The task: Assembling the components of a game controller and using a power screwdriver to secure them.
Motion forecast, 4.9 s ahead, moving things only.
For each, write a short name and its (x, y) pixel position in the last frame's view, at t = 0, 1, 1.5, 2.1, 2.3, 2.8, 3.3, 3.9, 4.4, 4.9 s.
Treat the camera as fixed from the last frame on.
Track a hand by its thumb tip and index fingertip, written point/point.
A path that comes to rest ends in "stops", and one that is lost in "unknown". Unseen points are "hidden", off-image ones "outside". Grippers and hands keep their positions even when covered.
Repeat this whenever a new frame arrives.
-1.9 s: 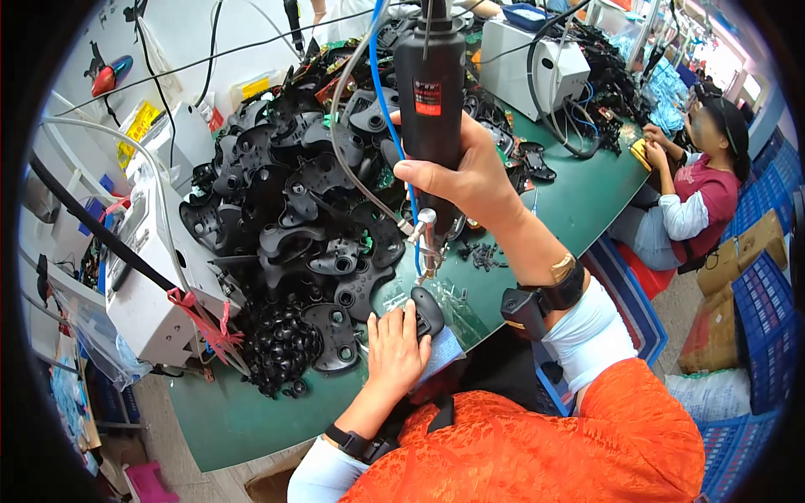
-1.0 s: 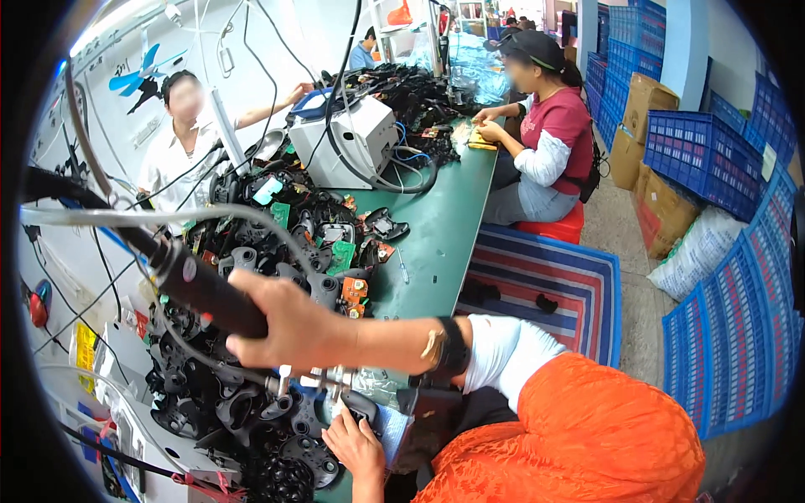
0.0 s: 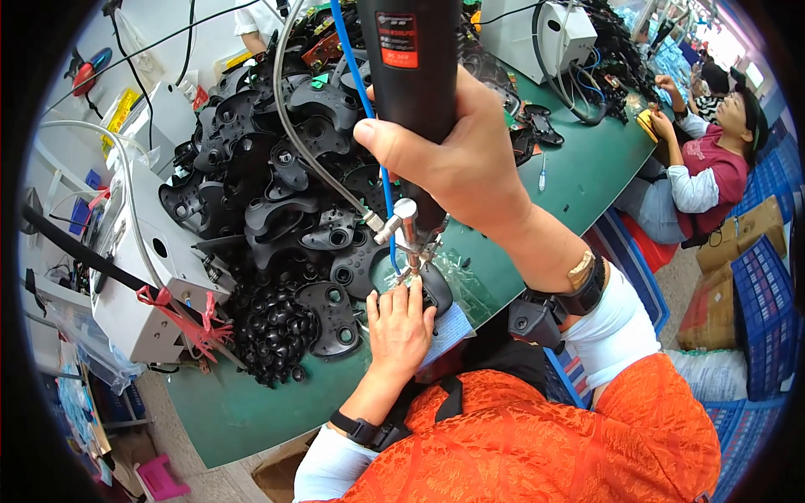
black power screwdriver: (415, 101) (367, 78) (445, 126) (456, 118) (444, 126) (445, 125) (425, 130) (436, 134) (435, 146) (442, 129)
right hand: (357, 136)/(382, 102) (336, 138)/(357, 73) (383, 182)/(404, 121) (397, 174)/(417, 130) (389, 178)/(409, 137) (382, 182)/(397, 126) (360, 200)/(381, 126) (376, 202)/(395, 139) (371, 212)/(395, 154) (375, 185)/(401, 141)

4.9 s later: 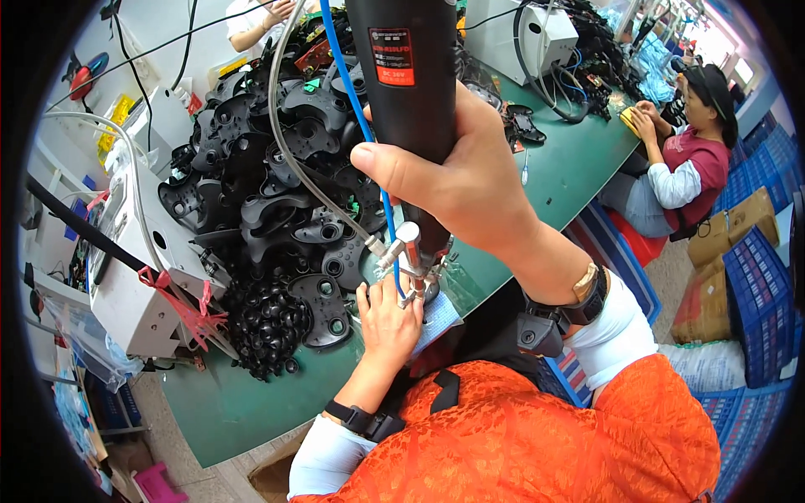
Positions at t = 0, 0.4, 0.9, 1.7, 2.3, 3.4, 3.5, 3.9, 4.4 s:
black power screwdriver: (413, 113) (403, 112) (408, 113) (404, 102) (398, 89) (294, 140) (293, 151) (260, 168) (375, 138)
left hand: (417, 302)/(405, 275) (417, 297)/(402, 273) (420, 303)/(406, 285) (420, 302)/(405, 275) (423, 301)/(416, 272) (436, 296)/(419, 266) (436, 296)/(420, 266) (437, 295)/(421, 265) (351, 328)/(336, 304)
right hand: (356, 161)/(378, 126) (351, 157)/(373, 114) (356, 162)/(372, 116) (351, 155)/(368, 113) (343, 128)/(362, 93) (256, 188)/(261, 152) (260, 199)/(267, 161) (242, 208)/(246, 163) (322, 141)/(326, 109)

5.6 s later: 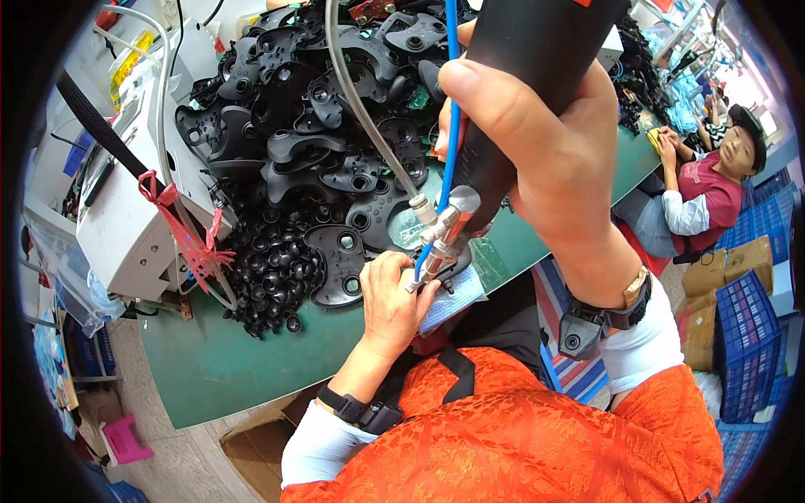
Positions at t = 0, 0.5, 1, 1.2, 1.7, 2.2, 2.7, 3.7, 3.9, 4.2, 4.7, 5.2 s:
black power screwdriver: (518, 75) (516, 87) (513, 133) (489, 148) (521, 80) (527, 129) (530, 88) (483, 130) (480, 119) (578, 92) (499, 26) (499, 26)
black game controller: (434, 268) (431, 269) (426, 277) (423, 278) (423, 271) (424, 272) (427, 272) (428, 275) (432, 271) (431, 263) (427, 254) (420, 248)
left hand: (431, 288)/(421, 271) (437, 295)/(420, 247) (439, 294)/(429, 249) (437, 296)/(425, 253) (433, 295)/(425, 242) (429, 297)/(431, 246) (431, 296)/(430, 241) (438, 299)/(430, 270) (440, 298)/(431, 257) (432, 299)/(427, 249) (423, 294)/(411, 240) (366, 241)/(398, 236)
right hand: (436, 78)/(462, 72) (441, 104)/(451, 71) (437, 166)/(446, 130) (423, 204)/(437, 113) (481, 89)/(496, 49) (477, 151)/(490, 98) (494, 110)/(510, 67) (432, 177)/(449, 133) (429, 160)/(454, 100) outside/(547, 3) (535, 105)/(550, 67) (461, 235)/(442, 219)

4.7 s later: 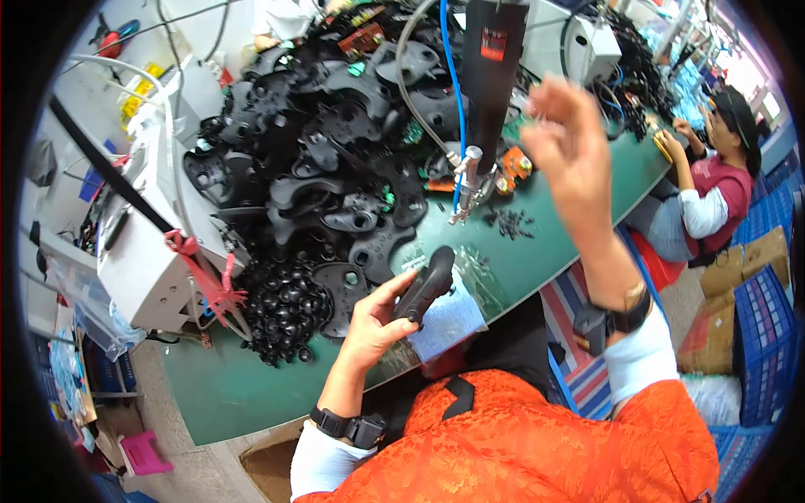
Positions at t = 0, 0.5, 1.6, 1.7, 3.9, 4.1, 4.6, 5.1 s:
black game controller: (424, 288) (418, 281) (411, 300) (385, 303) hidden hidden hidden hidden
left hand: (420, 327)/(411, 273) (368, 277)/(399, 270) (377, 319)/(373, 295) (351, 322)/(359, 305) unknown
right hand: (512, 141)/(527, 95) (456, 269)/(440, 252) (454, 302)/(442, 265) (455, 298)/(443, 257) unknown

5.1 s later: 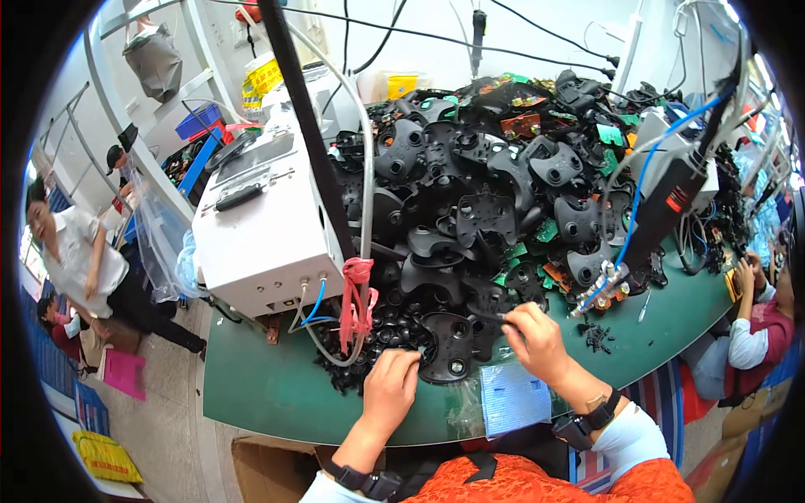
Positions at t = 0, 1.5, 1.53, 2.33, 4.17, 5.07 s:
orange and green circuit board: (610, 293) (610, 293) (610, 293) (611, 276) (541, 380) (524, 396)
black controller back shell: hidden hidden hidden (605, 284) (504, 394) (503, 385)
black controller front shell: (448, 347) (484, 323) (484, 322) (489, 340) stops
black controller front shell: (488, 329) (531, 318) stops
left hand: (415, 367)/(415, 355) (458, 357)/(451, 320) (456, 358)/(449, 321) (488, 402)/(497, 386) (445, 423)/(447, 402) (492, 393)/(481, 371)
right hand: (505, 328)/(510, 319) (613, 301)/(617, 274) (611, 300)/(614, 268) (617, 282)/(618, 262) (544, 390)/(541, 391) (538, 393)/(534, 375)

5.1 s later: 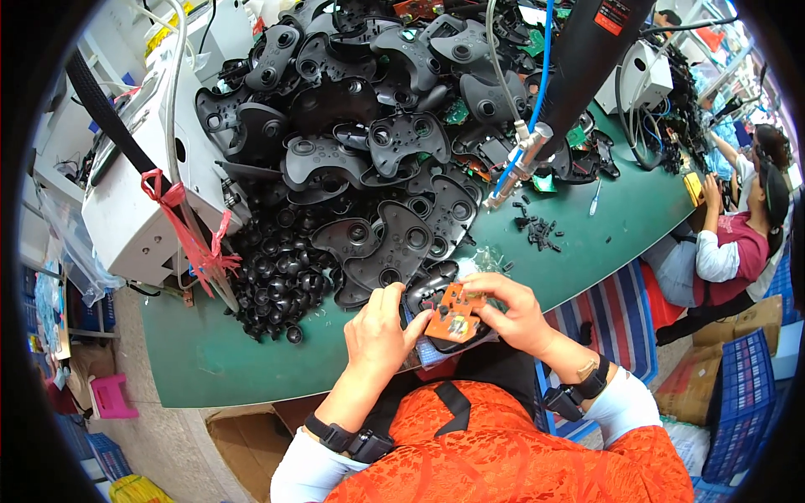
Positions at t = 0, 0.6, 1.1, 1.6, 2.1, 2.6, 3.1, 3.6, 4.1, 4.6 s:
orange and green circuit board: (455, 314) (459, 315) (457, 312) (470, 302) (468, 308) (472, 309) (493, 295) (498, 302) (451, 298) (455, 303)
black controller back shell: (434, 302) (435, 305) (435, 303) (441, 296) (438, 302) (442, 303) (455, 302) (456, 297) (459, 307) (460, 299)
left hand: (423, 313)/(402, 288) (419, 320)/(423, 310) (417, 315)/(414, 309) (425, 315)/(418, 299) (439, 320)/(417, 290) (432, 334)/(411, 309) (441, 314)/(436, 294) (433, 328)/(443, 313) (438, 316)/(440, 276) (426, 299)/(448, 274)
right hand: (477, 307)/(467, 287) (476, 312)/(467, 289) (483, 311)/(470, 290) (481, 284)/(474, 267) (475, 292)/(466, 273) (480, 295)/(473, 278) (502, 276)/(493, 259) (521, 291)/(521, 274) (477, 282)/(482, 272) (482, 303)/(477, 285)

